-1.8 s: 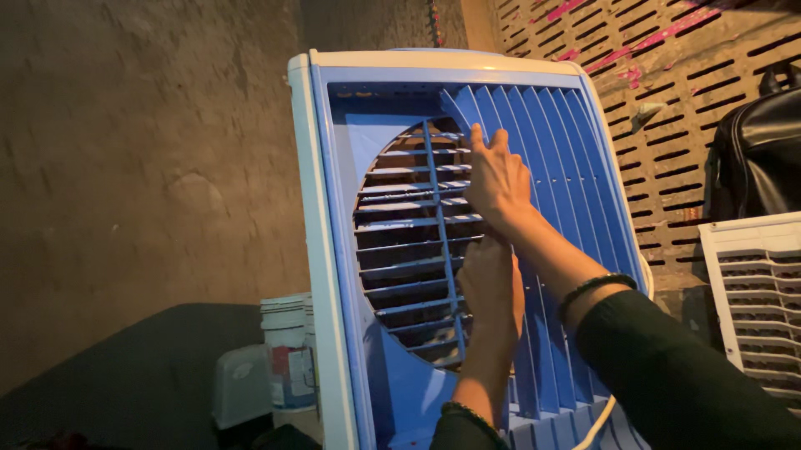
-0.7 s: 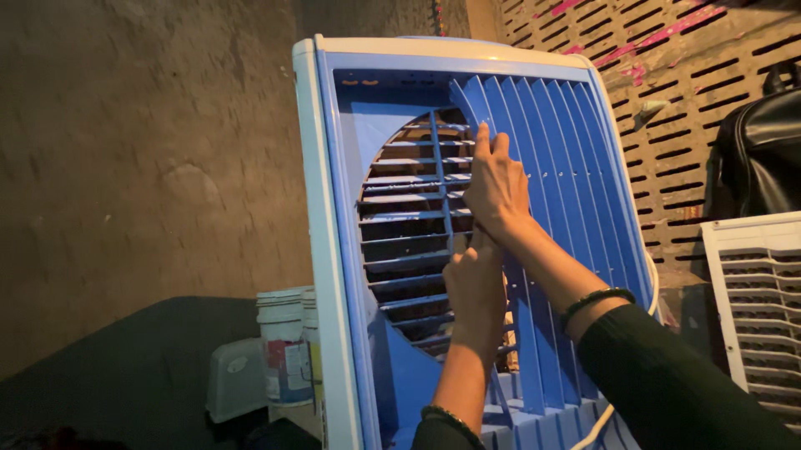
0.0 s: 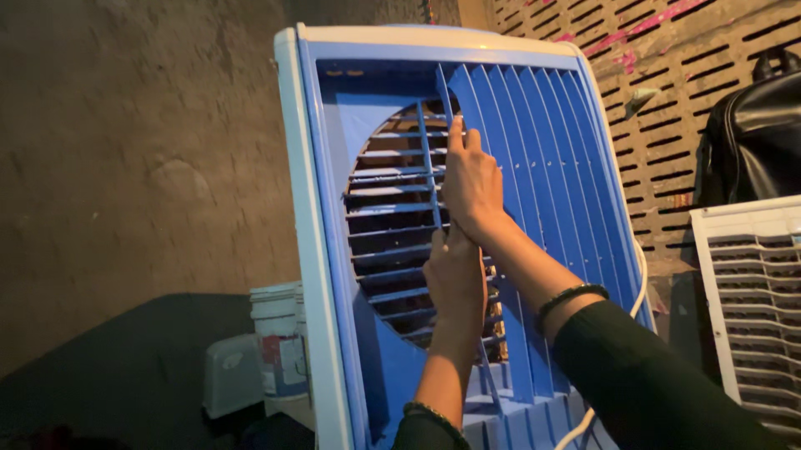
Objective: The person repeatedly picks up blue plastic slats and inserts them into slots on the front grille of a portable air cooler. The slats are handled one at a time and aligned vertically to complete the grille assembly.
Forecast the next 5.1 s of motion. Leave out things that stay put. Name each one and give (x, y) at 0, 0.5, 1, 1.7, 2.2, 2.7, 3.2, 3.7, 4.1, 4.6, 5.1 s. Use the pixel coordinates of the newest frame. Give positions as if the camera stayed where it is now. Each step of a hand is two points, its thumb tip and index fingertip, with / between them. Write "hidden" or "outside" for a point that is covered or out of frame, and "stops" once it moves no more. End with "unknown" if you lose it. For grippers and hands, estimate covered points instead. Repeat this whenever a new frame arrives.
blue plastic slat: (466, 231) (479, 226) (487, 220) (485, 224) (481, 223) (485, 230) (479, 222) (476, 220) (464, 230) (462, 237) (487, 229)
left hand: (469, 239)/(469, 227) (455, 254)/(453, 252) (470, 265)/(466, 271) (484, 282)/(463, 257) (489, 289)/(464, 266) (453, 217)/(459, 213) (486, 162)/(449, 181) (481, 159)/(452, 182) (477, 174)/(442, 188) (469, 177)/(425, 180) (491, 185)/(462, 173)
right hand: (462, 171)/(463, 116) (475, 215)/(482, 169) (480, 257)/(495, 237) (478, 254)/(490, 233) (481, 255)/(489, 236) (475, 232)/(496, 219) (489, 216)/(490, 206) (486, 218)/(488, 207) (471, 223)/(474, 214) (472, 227)/(473, 221) (483, 255)/(490, 257)

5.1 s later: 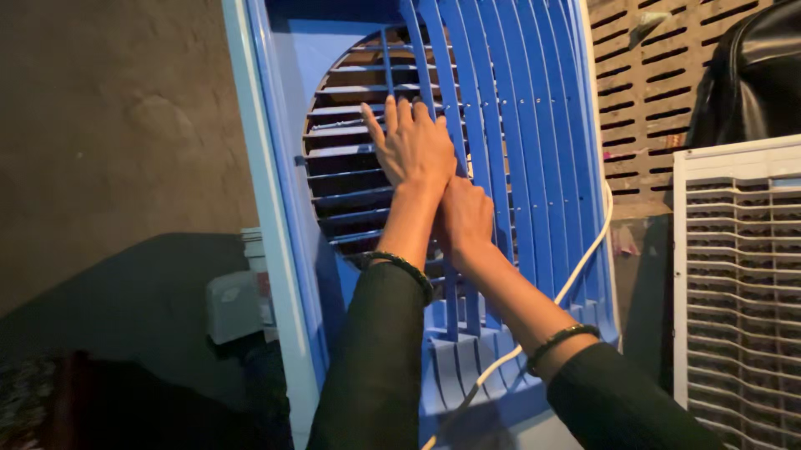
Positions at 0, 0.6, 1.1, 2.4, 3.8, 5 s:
blue plastic slat: (441, 162) (446, 219) stops
left hand: (443, 116)/(417, 103) (478, 210)/(468, 168) (529, 248)/(524, 205) outside/(664, 402) outside outside
right hand: (439, 189)/(446, 192) (487, 252)/(488, 204) (540, 281)/(539, 227) outside/(678, 426) outside outside

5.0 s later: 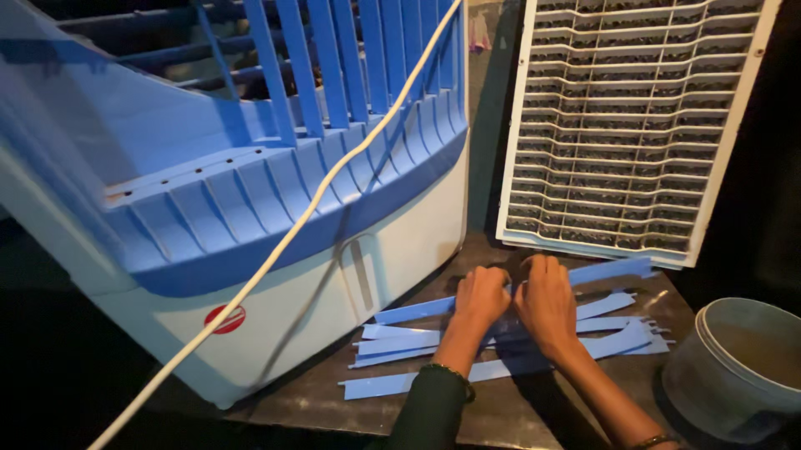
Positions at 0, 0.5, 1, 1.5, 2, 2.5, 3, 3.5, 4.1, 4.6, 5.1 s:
blue plastic slat: (513, 289) (507, 257) (525, 228) (505, 213) (477, 200) (445, 163) (381, 82) outside outside outside outside
left hand: (501, 286)/(507, 279) (505, 258)/(496, 254) (514, 220)/(511, 220) (502, 221)/(500, 203) (491, 225)/(485, 190) (472, 204)/(443, 160) (467, 154)/(424, 89) (358, 1)/outside outside outside outside
right hand: (522, 283)/(528, 263) (513, 259)/(523, 237) (517, 213)/(543, 196) (513, 197)/(539, 157) (489, 185)/(518, 128) (456, 160)/(470, 112) (418, 94)/(431, 43) outside outside outside outside

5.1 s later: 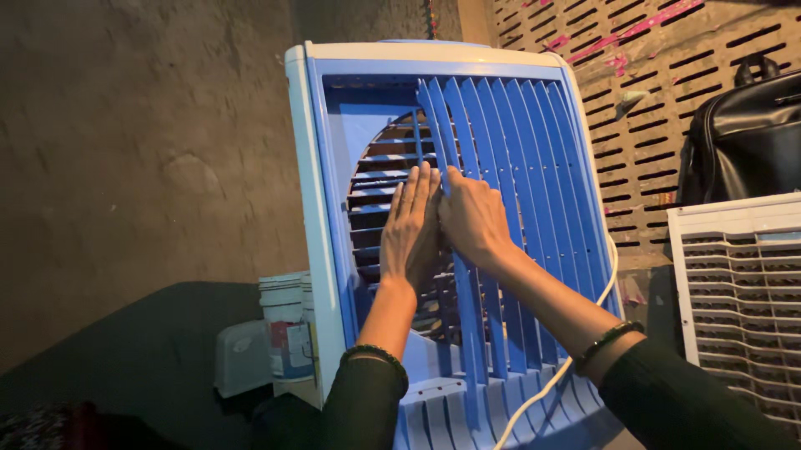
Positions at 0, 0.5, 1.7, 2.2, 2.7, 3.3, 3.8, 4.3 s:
blue plastic slat: (458, 231) (451, 228) (444, 231) (444, 231) (447, 232) (441, 232) (439, 232) (439, 218)
left hand: (444, 222)/(435, 164) (429, 212)/(429, 166) (441, 218)/(424, 168) (434, 208)/(425, 170) (439, 221)/(427, 170) (432, 214)/(418, 173) (429, 213)/(417, 174) (431, 211)/(421, 180)
right hand: (448, 192)/(449, 178) (447, 187)/(448, 174) (441, 196)/(441, 164) (442, 191)/(443, 161) (447, 194)/(448, 163) (437, 196)/(438, 164) (435, 196)/(440, 163) (436, 186)/(439, 151)

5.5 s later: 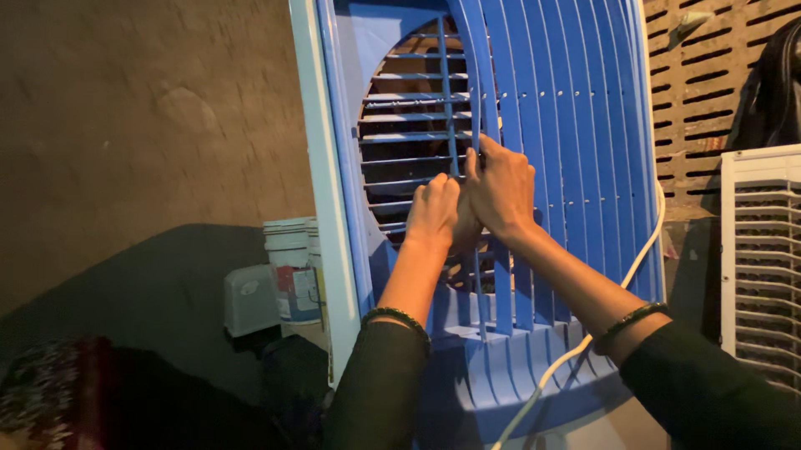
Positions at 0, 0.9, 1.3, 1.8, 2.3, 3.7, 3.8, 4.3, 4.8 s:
blue plastic slat: (477, 150) (469, 147) (463, 156) (466, 155) (468, 168) (455, 159) (458, 160) (465, 157) (472, 156)
left hand: (452, 200)/(456, 189) (474, 196)/(459, 197) (466, 206)/(452, 210) (471, 184)/(459, 209) (472, 237)/(451, 214) (446, 240)/(443, 211) (447, 244)/(446, 219) (452, 236)/(445, 208) (449, 233)/(448, 208)
right hand: (468, 151)/(471, 143) (461, 151)/(466, 155) (467, 184)/(475, 175) (439, 299)/(461, 281) (447, 303)/(459, 269) (460, 314)/(468, 285) (461, 312)/(472, 289) (465, 281)/(481, 241) (467, 241)/(485, 206)

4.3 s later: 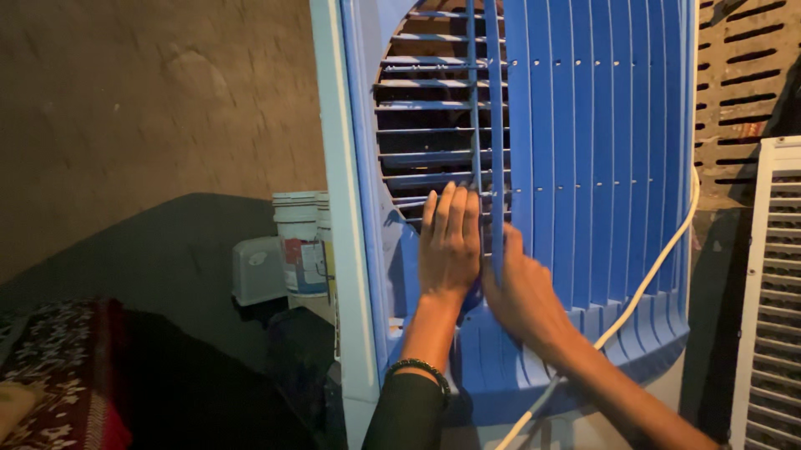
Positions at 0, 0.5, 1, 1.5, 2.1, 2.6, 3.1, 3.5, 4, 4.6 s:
left hand: (477, 217)/(471, 188) (474, 215)/(475, 188) (473, 215)/(475, 192) (473, 215)/(475, 195) (459, 211)/(460, 195) (472, 231)/(470, 227) (476, 233)/(473, 223) (477, 225)/(473, 219) (468, 229)/(470, 207) (500, 199)/(484, 207)
right hand: (488, 265)/(507, 224) (492, 223)/(515, 187) (488, 223)/(501, 180) (482, 226)/(497, 182) (489, 234)/(509, 182) (488, 233)/(505, 174) (491, 233)/(513, 184) (490, 225)/(501, 182) (486, 233)/(508, 175) (498, 210)/(491, 221)

